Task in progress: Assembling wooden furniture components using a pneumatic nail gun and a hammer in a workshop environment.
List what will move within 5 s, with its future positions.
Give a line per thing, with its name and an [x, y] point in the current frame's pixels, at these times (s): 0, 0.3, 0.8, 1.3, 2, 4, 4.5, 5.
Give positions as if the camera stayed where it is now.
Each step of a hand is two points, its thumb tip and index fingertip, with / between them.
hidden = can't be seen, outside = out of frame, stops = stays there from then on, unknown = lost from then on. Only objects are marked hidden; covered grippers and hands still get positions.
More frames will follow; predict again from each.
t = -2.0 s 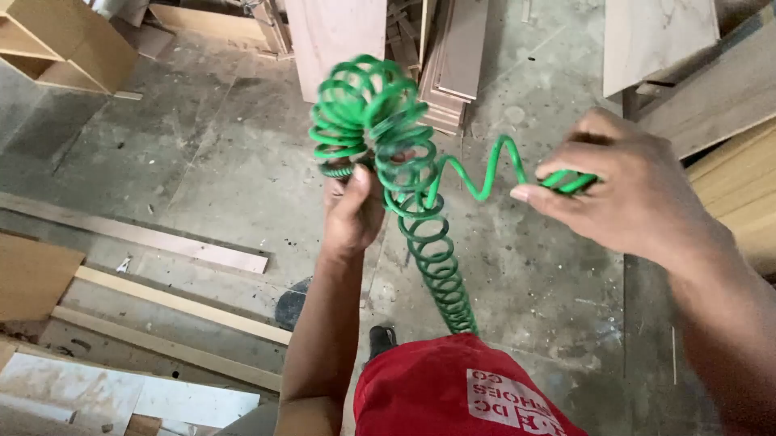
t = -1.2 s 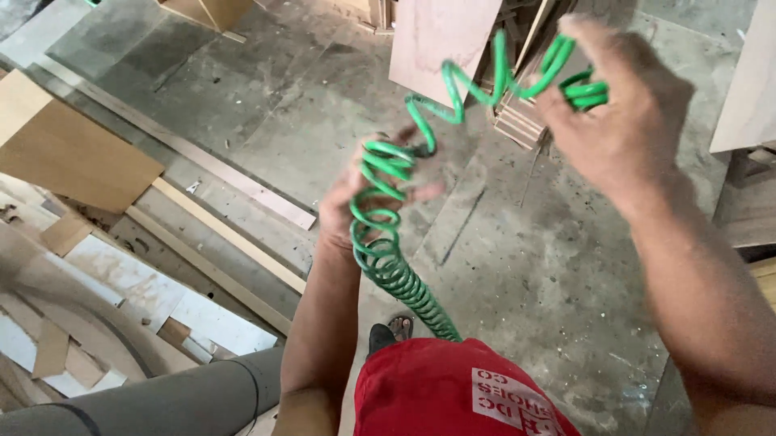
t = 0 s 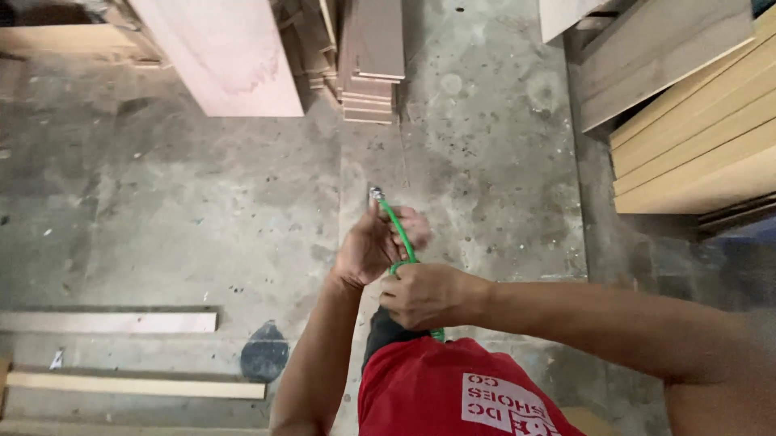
green coiled air hose: [404, 260] [398, 163] [364, 168] [372, 90] outside hidden hidden outside
left hand: [372, 199]/[414, 209] [341, 96]/[347, 100] [299, 114]/[304, 116] [345, 66]/[331, 69] outside outside unknown
right hand: [397, 296]/[403, 304] [406, 207]/[394, 203] [557, 153]/[559, 153] [604, 52]/[601, 73] outside outside outside outside

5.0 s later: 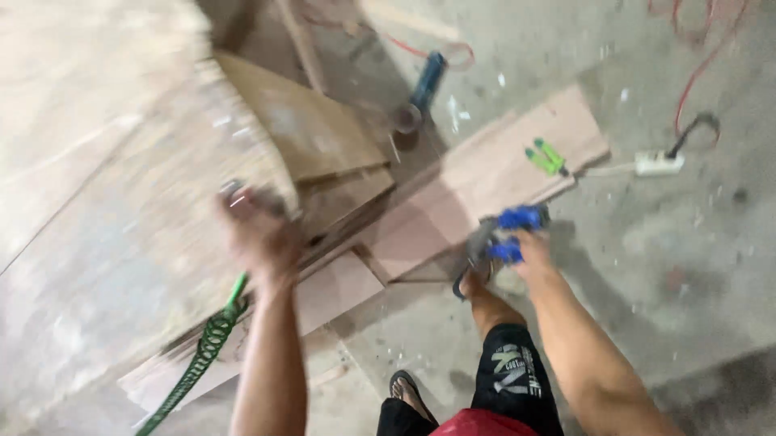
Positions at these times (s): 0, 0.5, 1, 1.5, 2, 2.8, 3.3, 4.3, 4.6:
green coiled air hose: [209, 345] outside outside outside outside outside outside outside outside
blue pneumatic nail gun: [507, 235] [635, 353] outside outside outside outside outside outside outside
left hand: [299, 189]/[251, 190] outside outside outside outside outside outside outside outside
right hand: [510, 225]/[513, 221] [602, 354]/[593, 362] outside outside outside outside outside outside outside

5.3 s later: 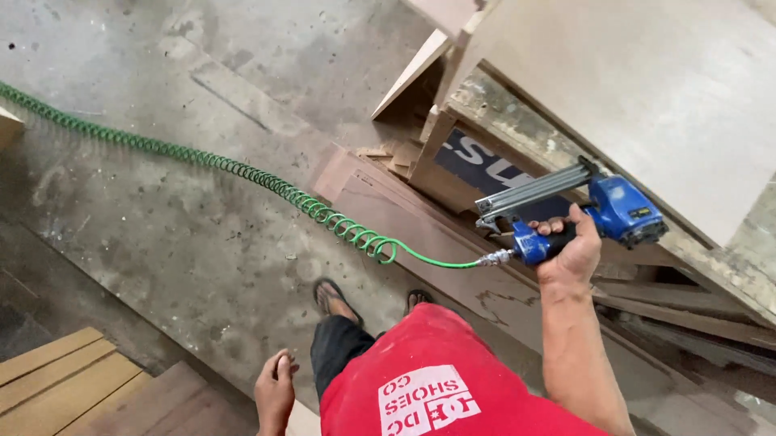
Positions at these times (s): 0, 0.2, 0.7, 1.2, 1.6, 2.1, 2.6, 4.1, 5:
green coiled air hose: [230, 167] [175, 153] [70, 109] [81, 69] [165, 92] [270, 3] outside outside outside
blue pneumatic nail gun: [576, 216] [549, 208] [416, 226] [362, 192] [350, 191] [309, 103] [249, 45] outside outside
long plywood panel with pale edge strip: [467, 51] [467, 51] [467, 51] [467, 51] [467, 51] [467, 51] [467, 51] outside outside
left hand: [283, 359]/[289, 352] [247, 359]/[254, 354] [88, 270]/[101, 272] [83, 173]/[96, 178] outside outside outside outside outside
right hand: [574, 208]/[573, 225] [542, 203]/[539, 218] [417, 209]/[415, 215] [360, 182]/[353, 187] [353, 177]/[355, 186] [314, 96]/[303, 94] [267, 43]/[251, 29] outside outside

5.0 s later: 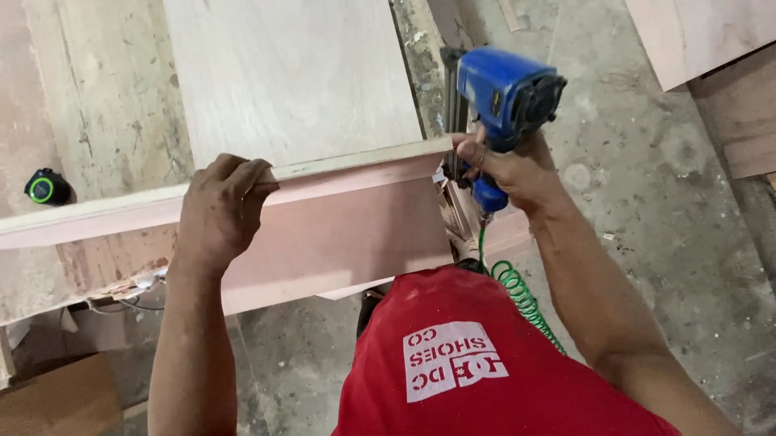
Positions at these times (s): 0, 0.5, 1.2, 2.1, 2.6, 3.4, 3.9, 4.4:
green coiled air hose: [519, 294] [530, 308] [542, 325] [505, 318] [501, 314] [627, 325] [600, 321] [606, 327]
blue pneumatic nail gun: [497, 115] [486, 114] [494, 132] [490, 131] [511, 121] [548, 127] [539, 127] [538, 127]
long plywood panel with pale edge strip: [194, 214] [188, 202] [192, 197] [197, 191] [203, 193] [224, 192] [220, 193] [217, 193]
left hand: [277, 187]/[270, 175] [422, 162]/[419, 141] [424, 154]/[417, 146] [428, 150]/[418, 139] [424, 155]/[414, 148] [423, 161]/[412, 142] [419, 159]/[411, 146] [420, 161]/[408, 150]
right hand: [451, 142]/[470, 149] [445, 141]/[463, 143] [470, 169]/[478, 165] [453, 161]/[464, 160] [475, 152]/[484, 139] [530, 154]/[589, 173] [520, 156]/[552, 154] [518, 158]/[538, 141]

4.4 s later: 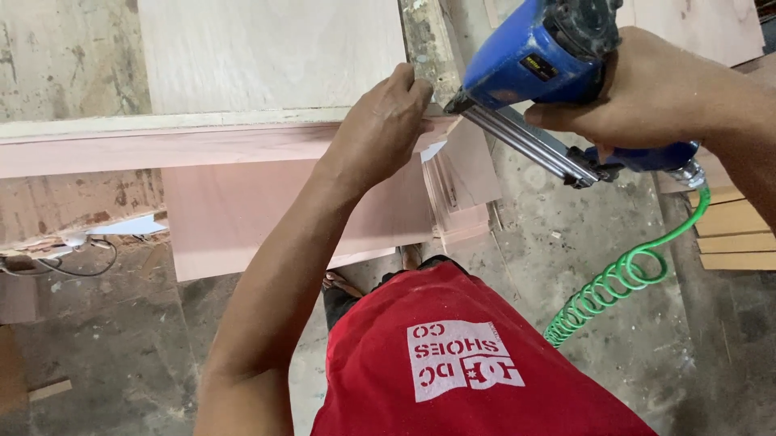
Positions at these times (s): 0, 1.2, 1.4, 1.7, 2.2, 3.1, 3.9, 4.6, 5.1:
green coiled air hose: [600, 294] [584, 284] [583, 288] [562, 290] [512, 275] [536, 268] [565, 278] [552, 260] [547, 254]
blue pneumatic nail gun: [558, 94] [548, 94] [547, 95] [485, 89] [440, 91] [459, 83] [528, 77] [481, 64] [479, 63]
long plywood panel with pale edge strip: [176, 142] [176, 141] [177, 141] [168, 140] [159, 143] [164, 139] [222, 148] stops
left hand: [425, 123]/[416, 108] [341, 115]/[335, 106] [340, 115]/[334, 110] [322, 113]/[314, 107] [310, 111]/[305, 114] [306, 114]/[290, 106] [321, 107]/[318, 103] [324, 105]/[321, 107] [326, 105]/[324, 107]
right hand: [535, 124]/[553, 111] [528, 122]/[544, 110] [522, 123]/[528, 96] [468, 117]/[495, 115] [422, 118]/[450, 114] [449, 117]/[471, 104] [506, 110]/[528, 105] [459, 90]/[480, 72] [464, 90]/[481, 67]

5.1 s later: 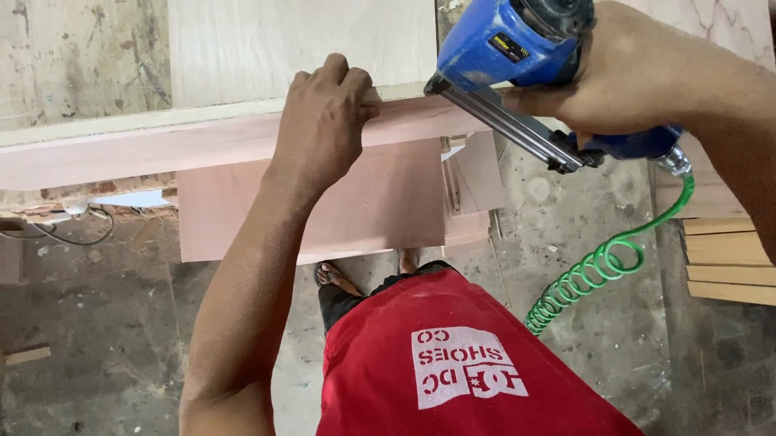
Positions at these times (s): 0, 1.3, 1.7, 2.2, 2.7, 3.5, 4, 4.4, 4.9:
green coiled air hose: [580, 281] [492, 289] [497, 285] [536, 303] [525, 294] [514, 289] [514, 285] [489, 305] [421, 307]
blue pneumatic nail gun: [533, 80] [418, 83] [423, 80] [519, 51] [471, 88] [443, 89] [451, 86] [417, 80] [334, 108]
long plywood panel with pale edge strip: [255, 133] [174, 142] [178, 137] [245, 147] [262, 152] [262, 151] [278, 145] [271, 150] [251, 158]
left hand: [363, 102]/[361, 104] [272, 112]/[262, 105] [273, 111]/[263, 108] [355, 105]/[349, 106] [289, 125]/[279, 126] [287, 122]/[281, 125] [291, 121]/[283, 125] [238, 142]/[213, 133] [205, 145]/[201, 153]
right hand: [514, 105]/[534, 84] [406, 108]/[445, 120] [412, 105]/[429, 111] [490, 72]/[562, 123] [454, 117]/[488, 121] [425, 114]/[445, 114] [433, 113]/[441, 104] [404, 108]/[450, 125] [325, 133]/[352, 132]

